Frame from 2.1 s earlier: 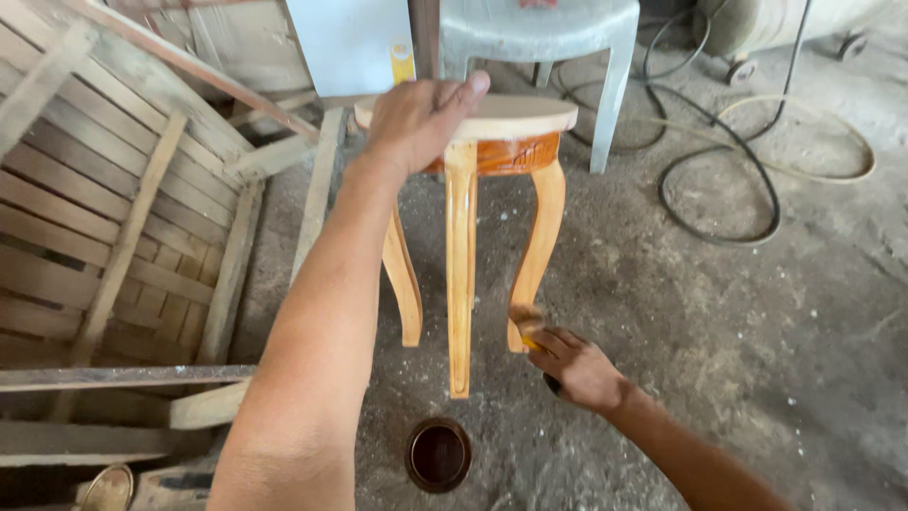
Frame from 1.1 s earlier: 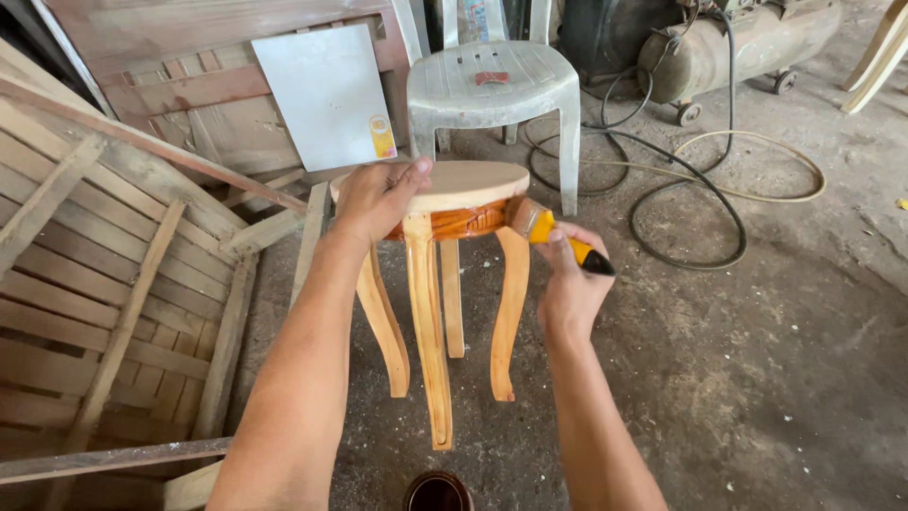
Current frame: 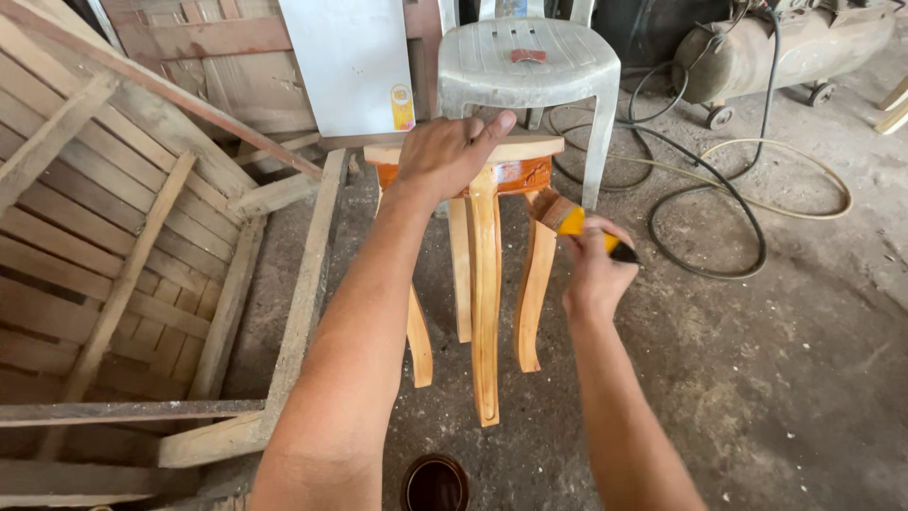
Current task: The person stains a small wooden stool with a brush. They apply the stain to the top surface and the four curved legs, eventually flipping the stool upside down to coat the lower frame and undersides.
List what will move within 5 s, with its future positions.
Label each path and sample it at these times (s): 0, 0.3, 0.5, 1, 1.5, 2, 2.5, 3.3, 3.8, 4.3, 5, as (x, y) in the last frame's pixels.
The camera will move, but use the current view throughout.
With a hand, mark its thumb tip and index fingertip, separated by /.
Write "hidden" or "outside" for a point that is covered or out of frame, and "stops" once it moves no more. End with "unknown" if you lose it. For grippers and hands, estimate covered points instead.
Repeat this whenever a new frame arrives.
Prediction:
small round wooden stool: (480, 234) (482, 234) (482, 234) (462, 230) (475, 227) (470, 248) (532, 260) (555, 283) (524, 242) (513, 243) (514, 233)
yellow-handled paintbrush: (579, 224) (563, 247) (574, 239) (606, 211) (621, 204) (586, 235) (656, 280) (631, 281) (625, 261) (539, 387) (478, 316)
left hand: (509, 116)/(473, 160) (514, 113)/(479, 160) (506, 108)/(486, 155) (462, 100)/(463, 158) (463, 120)/(456, 169) (406, 163)/(360, 157) (437, 155)/(423, 165) (622, 238)/(601, 218) (560, 153)/(542, 184) (538, 147)/(533, 172) (489, 180)/(488, 176)
right hand: (581, 224)/(582, 219) (589, 245)/(584, 239) (588, 243)/(588, 239) (598, 220)/(605, 214) (628, 187)/(626, 189) (562, 180)/(566, 200) (632, 219)/(635, 247) (633, 218)/(617, 245) (628, 288)/(635, 261) (561, 399)/(542, 404) (488, 311)/(485, 310)

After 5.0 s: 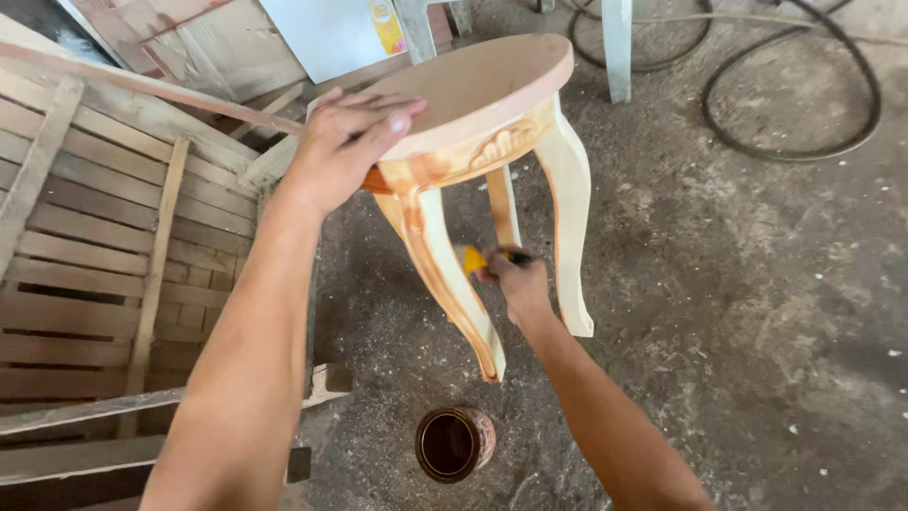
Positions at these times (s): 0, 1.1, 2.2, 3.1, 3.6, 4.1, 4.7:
small round wooden stool: (461, 177) (458, 187) (478, 189) (482, 179) (457, 169) (474, 172) (469, 177)
yellow-handled paintbrush: (482, 260) (479, 214) (479, 313) (544, 287) (590, 287) (453, 434) (572, 392)
left hand: (405, 121)/(418, 109) (360, 140)/(378, 136) (390, 136)/(405, 132) (399, 114)/(402, 122) (448, 86)/(445, 101) (512, 66)/(499, 75) (495, 70)/(473, 93)
right hand: (492, 253)/(490, 252) (460, 215)/(458, 214) (489, 318)/(486, 315) (560, 285)/(557, 278) (599, 290)/(597, 278) (445, 441)/(437, 432) (588, 373)/(585, 371)

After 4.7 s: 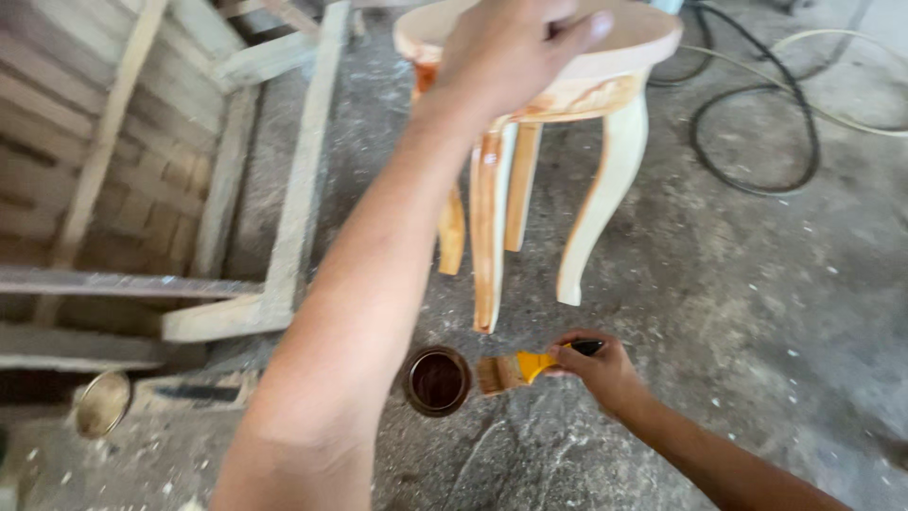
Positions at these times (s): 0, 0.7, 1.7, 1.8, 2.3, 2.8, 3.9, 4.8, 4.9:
small round wooden stool: (525, 128) (538, 132) (560, 125) (558, 138) (550, 126) (549, 132) (544, 117) (528, 126) (532, 104)
yellow-handled paintbrush: (536, 365) (709, 261) (661, 192) (629, 243) (627, 212) (606, 250) (572, 325) (517, 373) (523, 375)
left hand: (599, 25)/(556, 44) (644, 51)/(582, 50) (666, 11)/(591, 51) (667, 18)/(588, 52) (657, 28)/(585, 48) (646, 27)/(580, 47) (613, 28)/(568, 42) (590, 18)/(553, 36) (585, 9)/(558, 13)
right hand: (555, 349)/(550, 346) (760, 262)/(737, 262) (654, 252)/(639, 235) (642, 256)/(623, 240) (632, 269)/(613, 251) (603, 296)/(595, 282) (575, 373)/(571, 359) (528, 391)/(516, 381) (536, 403)/(522, 389)

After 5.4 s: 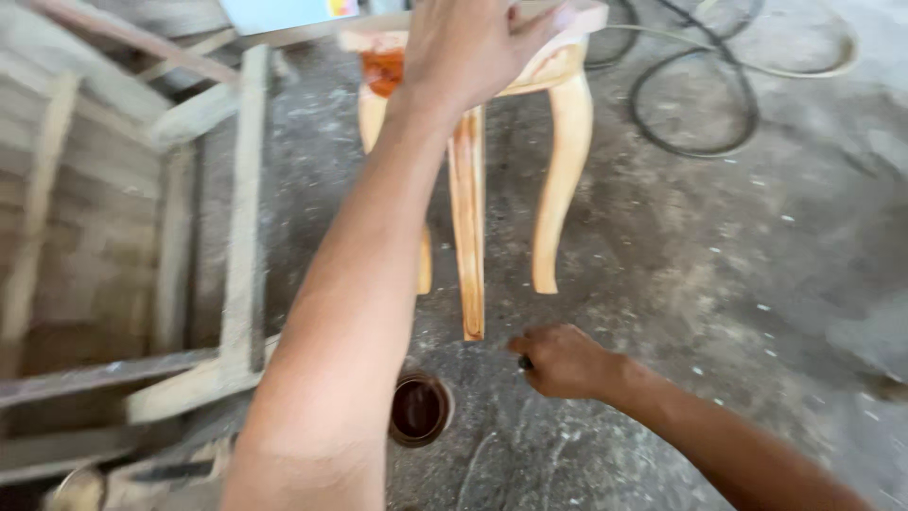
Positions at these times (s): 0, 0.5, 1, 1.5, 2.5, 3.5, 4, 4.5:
small round wooden stool: (471, 128) (481, 140) (473, 142) (501, 154) (494, 143) hidden hidden (449, 147)
yellow-handled paintbrush: (524, 358) (545, 282) (529, 289) (509, 289) (472, 300) (457, 358) (467, 371) (527, 325)
left hand: (554, 27)/(509, 24) (559, 73)/(537, 39) (573, 84)/(536, 93) (563, 66)/(511, 88) (519, 57)/(471, 75) unknown
right hand: (533, 368)/(520, 355) (565, 287)/(565, 283) (548, 290)/(548, 288) (534, 285)/(527, 275) (496, 294)/(495, 292) (460, 356)/(465, 349) (472, 367)/(478, 365) (550, 327)/(545, 327)

